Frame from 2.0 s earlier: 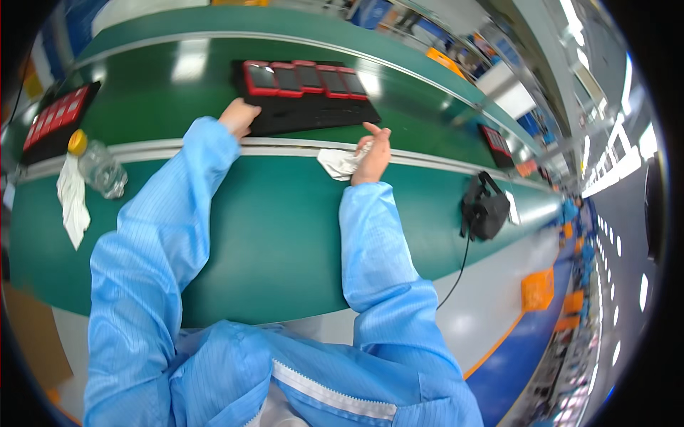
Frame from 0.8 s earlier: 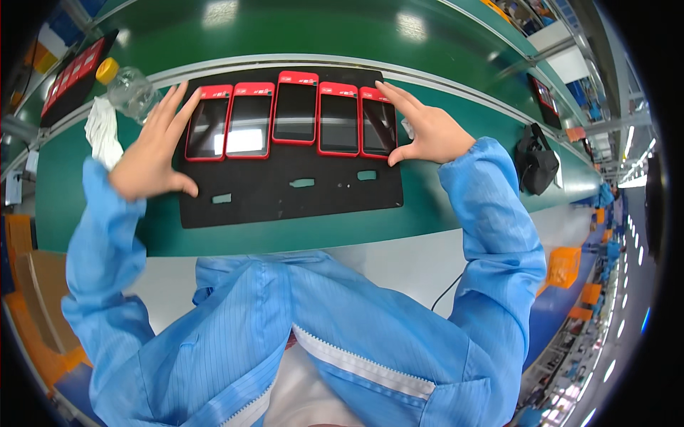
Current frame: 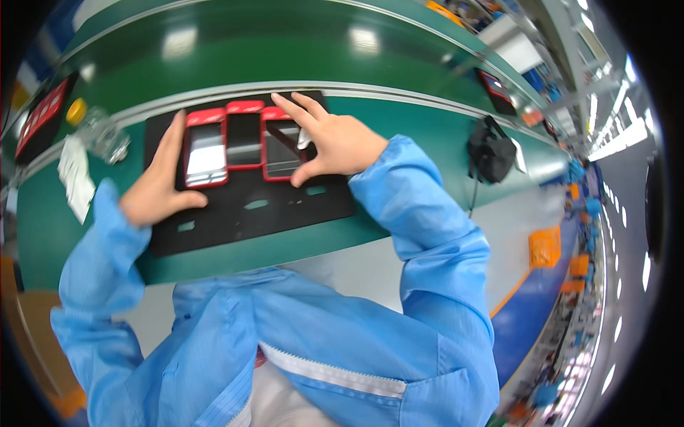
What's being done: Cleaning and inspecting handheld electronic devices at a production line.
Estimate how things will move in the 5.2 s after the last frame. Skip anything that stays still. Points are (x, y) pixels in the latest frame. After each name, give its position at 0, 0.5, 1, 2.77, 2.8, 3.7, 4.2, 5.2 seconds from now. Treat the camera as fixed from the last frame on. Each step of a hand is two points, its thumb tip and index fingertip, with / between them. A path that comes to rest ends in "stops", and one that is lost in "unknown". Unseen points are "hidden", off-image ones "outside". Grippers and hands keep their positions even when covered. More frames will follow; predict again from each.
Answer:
red handheld terminal: (205, 147) (204, 144) (225, 115) (259, 143) (258, 142) (263, 134) stops
red handheld terminal: (207, 185) (199, 184) (208, 152) (259, 128) (258, 128) (261, 117) (244, 119) (263, 121)
red handheld terminal: (245, 136) (245, 136) hidden (258, 102) (257, 102) (246, 95) (255, 96) (262, 97)
red handheld terminal: (283, 144) (277, 138) (260, 138) (257, 74) (256, 74) (258, 68) (259, 68) (263, 70)
white wiping cloth: (305, 138) (314, 175) (292, 169) (287, 156) (285, 157) (275, 93) (271, 110) (316, 90)
left hand: (198, 199)/(182, 114) (199, 143)/(205, 136) (221, 112)/(230, 114) (265, 162)/(230, 75) (265, 162)/(230, 75) (262, 158)/(236, 69) (264, 158)/(234, 79) (262, 160)/(240, 66)
right hand: (297, 183)/(279, 97) (289, 125)/(284, 122) (267, 122)/(268, 133) (285, 95)/(270, 83) (284, 94)/(268, 82) (289, 92)/(271, 78) (286, 110)/(280, 96) (337, 79)/(334, 70)

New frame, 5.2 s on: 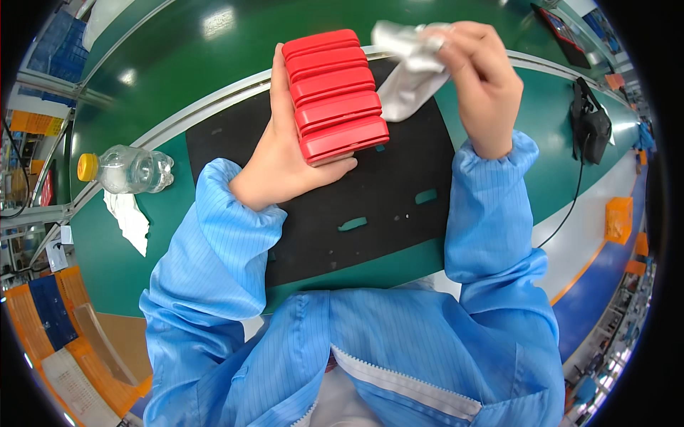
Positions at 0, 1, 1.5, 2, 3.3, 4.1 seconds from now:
red handheld terminal: (344, 140) (324, 212) (308, 196) (320, 197) (314, 189) (266, 201)
red handheld terminal: (338, 112) (322, 186) (294, 173) (309, 177) (309, 170) (306, 181)
red handheld terminal: (332, 86) (328, 163) (293, 156) (308, 158) (308, 153) (331, 164)
red handheld terminal: (327, 64) (327, 134) (288, 137) (301, 137) (313, 134) (357, 136)
red handheld terminal: (322, 44) (319, 104) (276, 115) (289, 112) (312, 114) (401, 122)
white wiping cloth: (409, 66) (393, 105) (373, 101) (381, 141) (369, 152) (440, 183)
left hand: (346, 165)/(285, 45) (297, 193)/(305, 82) (288, 225)/(232, 113) (292, 217)/(247, 116) (283, 203)/(301, 79) (263, 190)/(282, 108)
right hand: (438, 48)/(431, 34) (385, 57)/(368, 59) (325, 136)/(327, 89) (368, 87)/(344, 80) (326, 146)/(346, 95) (435, 128)/(415, 118)

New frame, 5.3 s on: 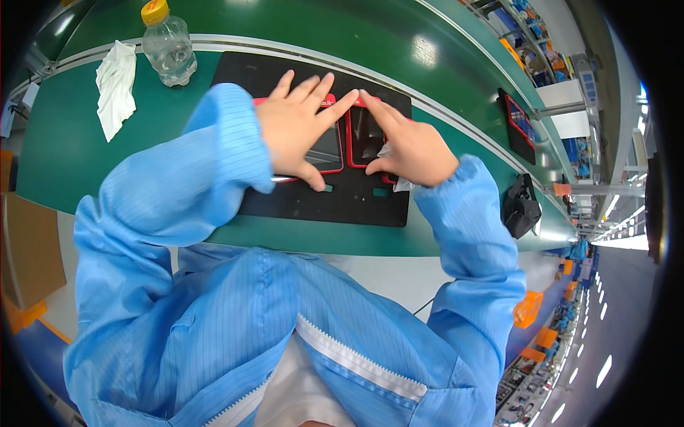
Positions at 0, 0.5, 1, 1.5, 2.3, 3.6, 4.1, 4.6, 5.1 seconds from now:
red handheld terminal: (267, 139) (231, 132) (248, 132) (249, 129) (247, 131) (246, 142) (229, 112) (209, 133) (211, 103)
white wiping cloth: (400, 181) (412, 203) (435, 177) (265, 154) (236, 130) (445, 224) (432, 190) (419, 160) (426, 173)
left hand: (310, 178)/(352, 90) (205, 184)/(221, 78) (218, 181)/(235, 76) (225, 176)/(229, 70) (225, 178)/(230, 72) (235, 191)/(280, 90) (226, 163)/(242, 98) (190, 187)/(204, 91) (274, 185)/(317, 99)
right hand: (375, 169)/(366, 96) (421, 176)/(415, 159) (447, 184)/(453, 172) (269, 184)/(237, 161) (262, 140)/(233, 134) (446, 194)/(442, 188) (396, 186)/(381, 108) (391, 180)/(409, 114) (408, 177)/(424, 134)

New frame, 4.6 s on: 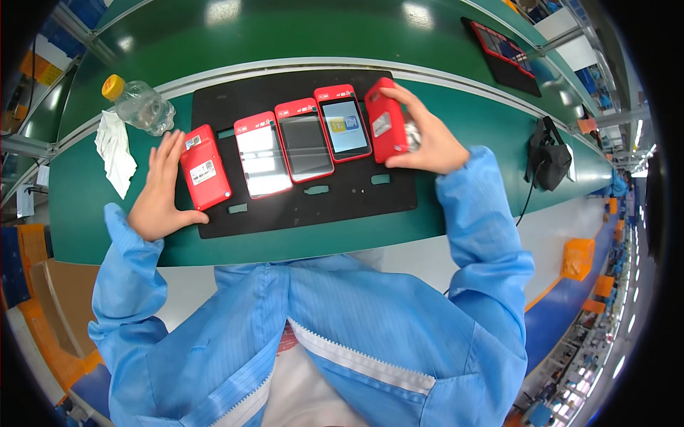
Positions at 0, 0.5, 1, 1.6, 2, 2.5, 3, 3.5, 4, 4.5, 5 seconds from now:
red handheld terminal: (203, 168) (193, 143) (193, 143) (193, 143) (193, 143) (193, 143) (192, 171) (219, 145) stops
red handheld terminal: (263, 155) (263, 155) (262, 134) (270, 139) stops
red handheld terminal: (305, 140) (305, 140) (305, 140) (305, 140) (300, 127) (281, 140) (314, 131) stops
white wiping cloth: (411, 133) (423, 145) (413, 107) (408, 102) (411, 107) (410, 107) (410, 111) (407, 95) (412, 100) (419, 96) (418, 100)
left hand: (202, 219)/(184, 135) (274, 198)/(286, 106) (264, 180)/(251, 111) (293, 204)/(296, 90) (287, 168)/(321, 99) (262, 191)/(262, 116) (174, 171)/(158, 139) (191, 135)/(187, 102) (196, 114)/(207, 97) (205, 114)/(215, 97) (207, 114)/(218, 98)
right hand: (390, 162)/(385, 90) (406, 155)/(409, 105) (410, 65)/(421, 48) (417, 62)/(410, 52) (411, 60)/(404, 55) (408, 59)/(400, 56) (408, 62)/(400, 58) (411, 62)/(402, 54) (421, 70)/(413, 58) (424, 63)/(415, 53) (419, 64)/(411, 55)

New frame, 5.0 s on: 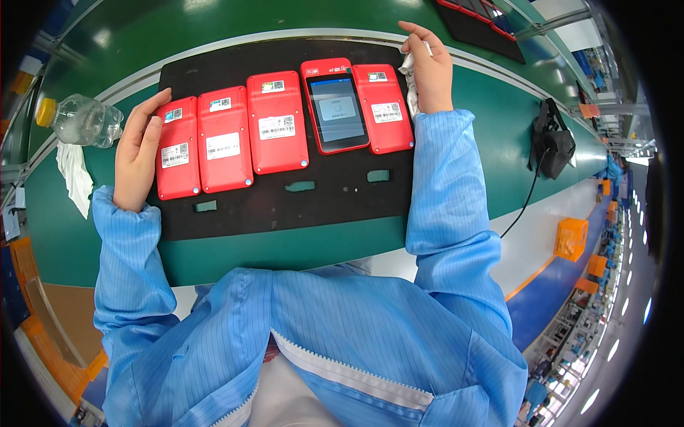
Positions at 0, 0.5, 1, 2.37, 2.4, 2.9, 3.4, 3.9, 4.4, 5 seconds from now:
red handheld terminal: (177, 148) (177, 148) (177, 148) (190, 139) (190, 139) (174, 107) stops
red handheld terminal: (335, 107) (335, 107) (335, 107) (335, 107) (335, 107) (335, 107) (335, 110) (339, 114) (338, 121) (340, 125)
white wiping cloth: (409, 77) (408, 77) (408, 73) hidden hidden hidden (374, 79) (371, 108) stops
black tray of red terminals: (478, 23) (478, 23) (478, 23) (461, 43) (463, 48) (470, 101) (479, 111) stops
left hand: (154, 116)/(167, 94) (156, 118)/(168, 96) (158, 118)/(169, 96) (173, 108)/(181, 85) (172, 108)/(180, 83) (298, 173)/(326, 74) (323, 151)/(336, 54) (318, 164)/(344, 53) (303, 173)/(340, 61) (307, 148)/(315, 28)
right hand: (411, 35)/(400, 24) (408, 37)/(397, 26) (410, 32)/(407, 21) (477, 100)/(486, 111) (477, 108)/(485, 120) (437, 157)/(457, 167) (363, 43)/(360, 35) (365, 64)/(355, 49) (369, 58)/(354, 52) (381, 56)/(352, 53)

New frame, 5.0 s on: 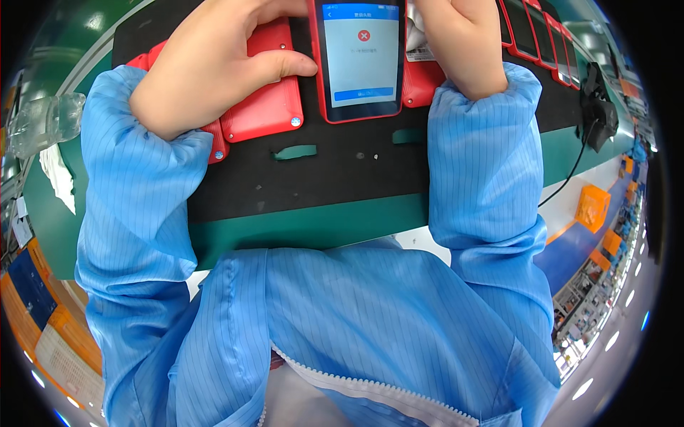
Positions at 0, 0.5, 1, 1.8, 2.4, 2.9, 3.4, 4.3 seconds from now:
red handheld terminal: (361, 56) (358, 59) (356, 61) (358, 63) (358, 66) (362, 70) (362, 71) (381, 91)
left hand: (309, 93)/outside (313, 84)/outside (303, 49)/outside (331, 64)/outside (303, 106)/outside (312, 92)/outside (314, 92)/outside (387, 144)/outside

